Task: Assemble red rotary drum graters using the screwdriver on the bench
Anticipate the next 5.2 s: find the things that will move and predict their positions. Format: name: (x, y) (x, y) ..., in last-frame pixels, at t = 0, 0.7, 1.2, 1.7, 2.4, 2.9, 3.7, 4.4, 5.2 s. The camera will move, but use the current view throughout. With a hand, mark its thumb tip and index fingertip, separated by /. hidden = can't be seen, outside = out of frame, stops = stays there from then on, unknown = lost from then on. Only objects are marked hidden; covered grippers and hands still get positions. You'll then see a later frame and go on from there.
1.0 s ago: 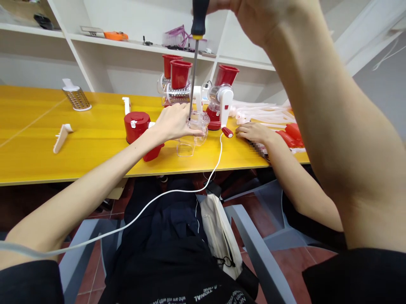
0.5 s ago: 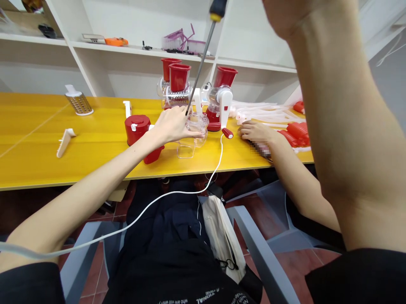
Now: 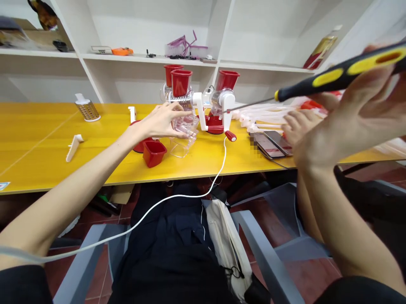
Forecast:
black and yellow screwdriver: (304, 88) (198, 146) stops
clear plastic grater housing: (184, 133) (176, 134) (177, 132) (174, 138) (189, 128) (167, 139) (182, 143) stops
red plastic food pusher: (154, 153) (154, 153) (150, 153) (149, 153) (144, 133) (140, 131) (146, 118) (209, 117) (176, 107)
left hand: (187, 136)/(192, 114) (175, 133)/(181, 117) (159, 161)/(144, 141) (158, 164)/(147, 145) (147, 133)/(148, 129) (146, 133)/(145, 124) (155, 127)/(135, 98) (198, 138)/(198, 119) (174, 111)/(166, 110)
right hand: (363, 99)/(367, 53) (200, 160)/(192, 157) (191, 150)/(190, 141) (167, 145)/(161, 127) (207, 129)/(203, 130) (172, 153)/(178, 133) (178, 142)/(186, 122) (197, 127)/(212, 97) (212, 114)/(216, 106)

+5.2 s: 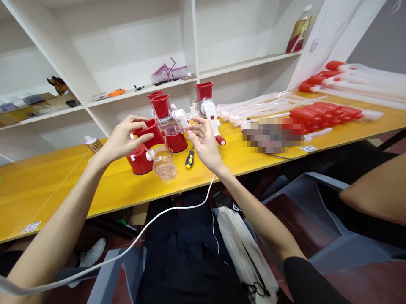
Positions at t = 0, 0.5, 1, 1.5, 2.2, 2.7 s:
red plastic food pusher: (149, 134) (151, 135) (152, 135) (145, 116) (176, 139) (147, 114)
left hand: (153, 136)/(149, 136) (156, 139)/(153, 127) (157, 141)/(156, 120) (158, 129)/(142, 99) (183, 156)/(185, 118) (166, 128)/(152, 101)
right hand: (186, 130)/(191, 121) (181, 134)/(185, 126) (168, 152)/(171, 137) (170, 144)/(175, 129) (188, 127)/(160, 153) (176, 133)/(169, 153)

